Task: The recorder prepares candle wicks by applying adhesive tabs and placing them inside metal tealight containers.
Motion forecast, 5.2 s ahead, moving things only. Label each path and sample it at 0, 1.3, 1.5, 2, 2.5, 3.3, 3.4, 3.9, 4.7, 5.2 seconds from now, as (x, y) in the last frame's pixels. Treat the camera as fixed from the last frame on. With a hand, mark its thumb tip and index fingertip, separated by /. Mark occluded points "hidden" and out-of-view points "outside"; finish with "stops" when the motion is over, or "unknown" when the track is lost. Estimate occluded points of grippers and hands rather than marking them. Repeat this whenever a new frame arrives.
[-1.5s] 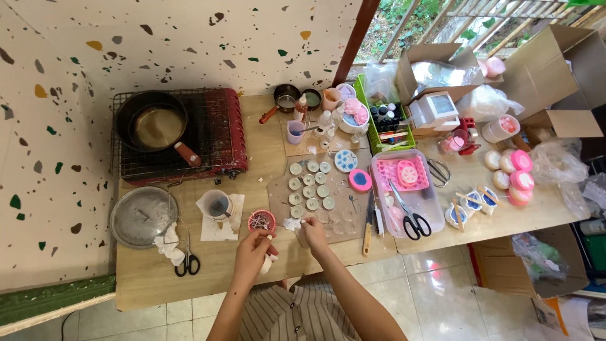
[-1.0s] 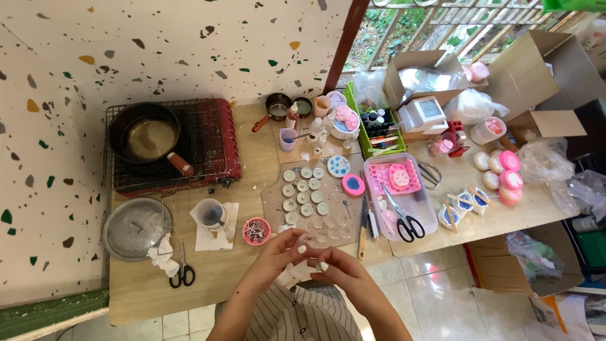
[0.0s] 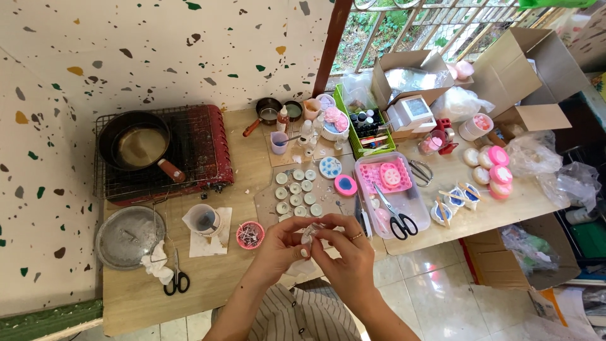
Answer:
white roll of adhesive tabs: (298, 268) (211, 255) (201, 261) (207, 265) (194, 277) (211, 268) (216, 262) (227, 242) (283, 213) (303, 242)
short candle wick with metal base: (313, 233) (296, 222) (297, 222) hidden hidden hidden hidden hidden hidden hidden
short candle wick with metal base: hidden hidden hidden hidden hidden (249, 234) (251, 233) (263, 234) (285, 237) (311, 234)
left hand: (311, 250)/(316, 222) (194, 245)/(206, 234) (182, 259)/(194, 242) (195, 270)/(197, 245) (179, 277)/(183, 257) (200, 270)/(202, 249) (209, 259)/(211, 243) (227, 238)/(223, 228) (288, 211)/(284, 206) (302, 236)/(303, 223)
right hand: (315, 239)/(317, 231) (297, 226)/(298, 225) (297, 226)/(299, 222) (259, 240)/(257, 238) (254, 240)/(251, 241) (251, 235)/(250, 231) (254, 234)/(252, 231) (264, 233)/(261, 231) (289, 251)/(286, 243) (316, 241)/(315, 235)

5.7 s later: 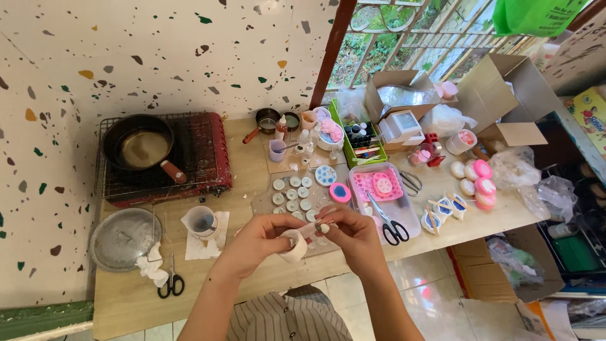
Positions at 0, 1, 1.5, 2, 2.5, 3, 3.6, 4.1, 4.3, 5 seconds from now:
white roll of adhesive tabs: (294, 246) (297, 236) (305, 240) (303, 239) (300, 241) (246, 247) (257, 261) (288, 251) (298, 251) (271, 251)
short candle wick with metal base: (318, 228) (309, 220) (316, 219) (321, 216) (319, 217) (313, 231) (303, 231) (318, 232) (315, 227) (315, 226)
left hand: (294, 243)/(307, 229) (298, 233)/(306, 219) (303, 238)/(311, 224) (303, 238)/(312, 226) (301, 237)/(308, 226) (242, 233)/(256, 235) (265, 239)/(271, 236) (298, 229)/(306, 225) (305, 231)/(312, 224) (313, 234)/(314, 229)
right hand: (323, 227)/(321, 222) (314, 221)/(314, 215) (319, 222)/(320, 216) (321, 220)/(321, 217) (324, 221)/(319, 214) (316, 227)/(315, 228) (310, 232)/(307, 231) (322, 242)/(319, 235) (321, 233)/(319, 223) (318, 233)/(318, 225)

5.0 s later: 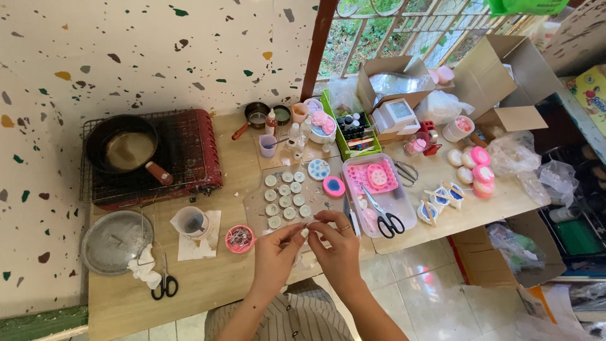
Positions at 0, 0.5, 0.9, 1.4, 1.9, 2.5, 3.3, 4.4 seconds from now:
white roll of adhesive tabs: (264, 251) (248, 250) (195, 291) (190, 285) (188, 296) (232, 217) (311, 221) (300, 239)
short candle wick with metal base: hidden hidden hidden hidden hidden (247, 244) (331, 217) (324, 215)
left hand: (305, 234)/(306, 228) (249, 229)/(258, 228) (182, 271)/(197, 266) (183, 286)/(185, 268) (181, 295)/(182, 280) (224, 218)/(219, 209) (305, 215)/(309, 203) (301, 235)/(315, 220)
right hand: (310, 232)/(310, 225) (306, 223)/(307, 220) (302, 230)/(302, 229) (254, 245)/(252, 241) (239, 247)/(238, 240) (250, 245)/(249, 242) (333, 226)/(333, 222) (327, 221)/(326, 215)

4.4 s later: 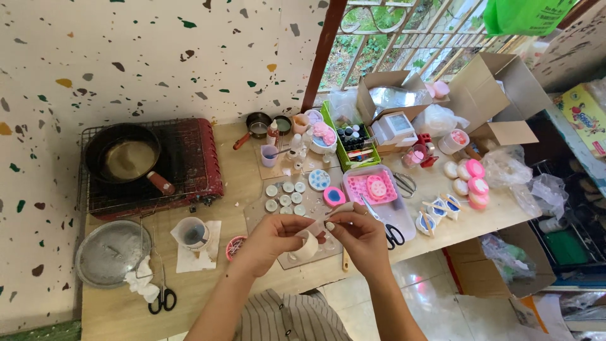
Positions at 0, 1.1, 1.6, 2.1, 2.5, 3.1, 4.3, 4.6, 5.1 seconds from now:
white roll of adhesive tabs: (304, 246) (301, 242) (301, 239) (291, 228) (256, 235) (273, 241) (290, 248) (293, 243) (237, 223)
short candle wick with metal base: (327, 222) (316, 226) (319, 220) (337, 212) (327, 229) (319, 229) (305, 220) (308, 215) (318, 234)
left hand: (304, 242)/(318, 227) (305, 242)/(312, 225) (303, 237)/(312, 221) (293, 232)/(301, 215) (250, 217)/(266, 219) (278, 218)/(284, 219) (300, 222)/(306, 218) (299, 219)/(306, 220) (224, 224)/(240, 207)
right hand: (330, 228)/(329, 222) (320, 227)/(320, 222) (322, 221)/(320, 219) (346, 216)/(337, 208) (330, 224)/(329, 226) (320, 225)/(320, 227) (307, 223)/(307, 217) (314, 213)/(315, 210) (318, 233)/(319, 230)

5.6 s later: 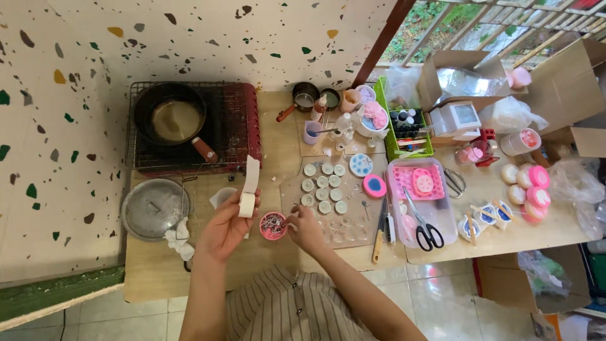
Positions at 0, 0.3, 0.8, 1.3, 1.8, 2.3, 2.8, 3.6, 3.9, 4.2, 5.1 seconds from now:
white roll of adhesive tabs: (246, 205) (237, 212) (239, 216) (249, 193) (266, 188) (220, 225) (221, 225) (222, 225) (220, 228) (227, 224) (337, 215)
short candle wick with metal base: hidden hidden hidden (283, 217) (298, 216) (279, 221) hidden hidden hidden hidden hidden
short candle wick with metal base: hidden hidden hidden hidden hidden hidden hidden hidden hidden (276, 220) (357, 243)
left hand: (239, 207)/(248, 190) (232, 210)/(240, 198) (234, 214)/(241, 202) (245, 194)/(249, 190) (264, 189)/(266, 185) (217, 222)/(219, 217) (220, 222)/(222, 218) (219, 224)/(222, 219) (217, 226)/(220, 222) (227, 221)/(228, 217) (333, 207)/(334, 200)
right hand: (291, 227)/(290, 222) (272, 230)/(269, 225) (269, 230)/(266, 225) (284, 216)/(281, 214) (300, 220)/(299, 216) (277, 222)/(279, 215) (280, 222)/(281, 218) (280, 218)/(277, 215) (280, 218)/(277, 216) (280, 224)/(276, 219) (353, 245)/(356, 244)

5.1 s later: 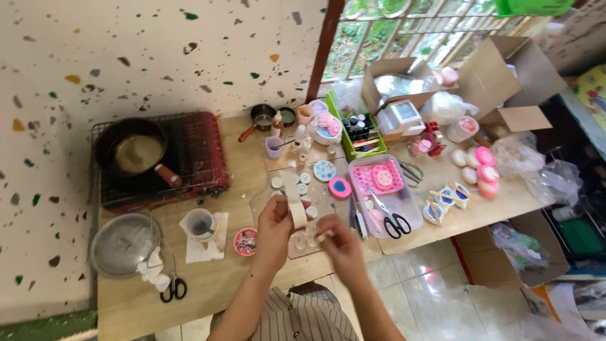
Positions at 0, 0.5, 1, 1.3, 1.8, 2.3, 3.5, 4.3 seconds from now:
white roll of adhesive tabs: (298, 214) (333, 245) (334, 242) (337, 242) (338, 240) (343, 242) (304, 228) (301, 244)
short candle wick with metal base: (320, 236) (352, 223) (351, 229) (351, 229) (354, 226) (354, 227) (368, 204) (340, 209)
left hand: (293, 207)/(294, 201) (335, 237)/(344, 231) (335, 239)/(348, 223) (336, 239)/(338, 217) (333, 239)/(345, 226) (339, 239)/(348, 225) (303, 222)/(318, 216) (315, 215)/(316, 207)
right hand: (316, 239)/(319, 237) (354, 223)/(354, 219) (354, 231)/(354, 226) (356, 230)/(354, 225) (359, 227)/(359, 222) (358, 227)/(361, 222) (371, 207)/(366, 205) (342, 208)/(339, 206)

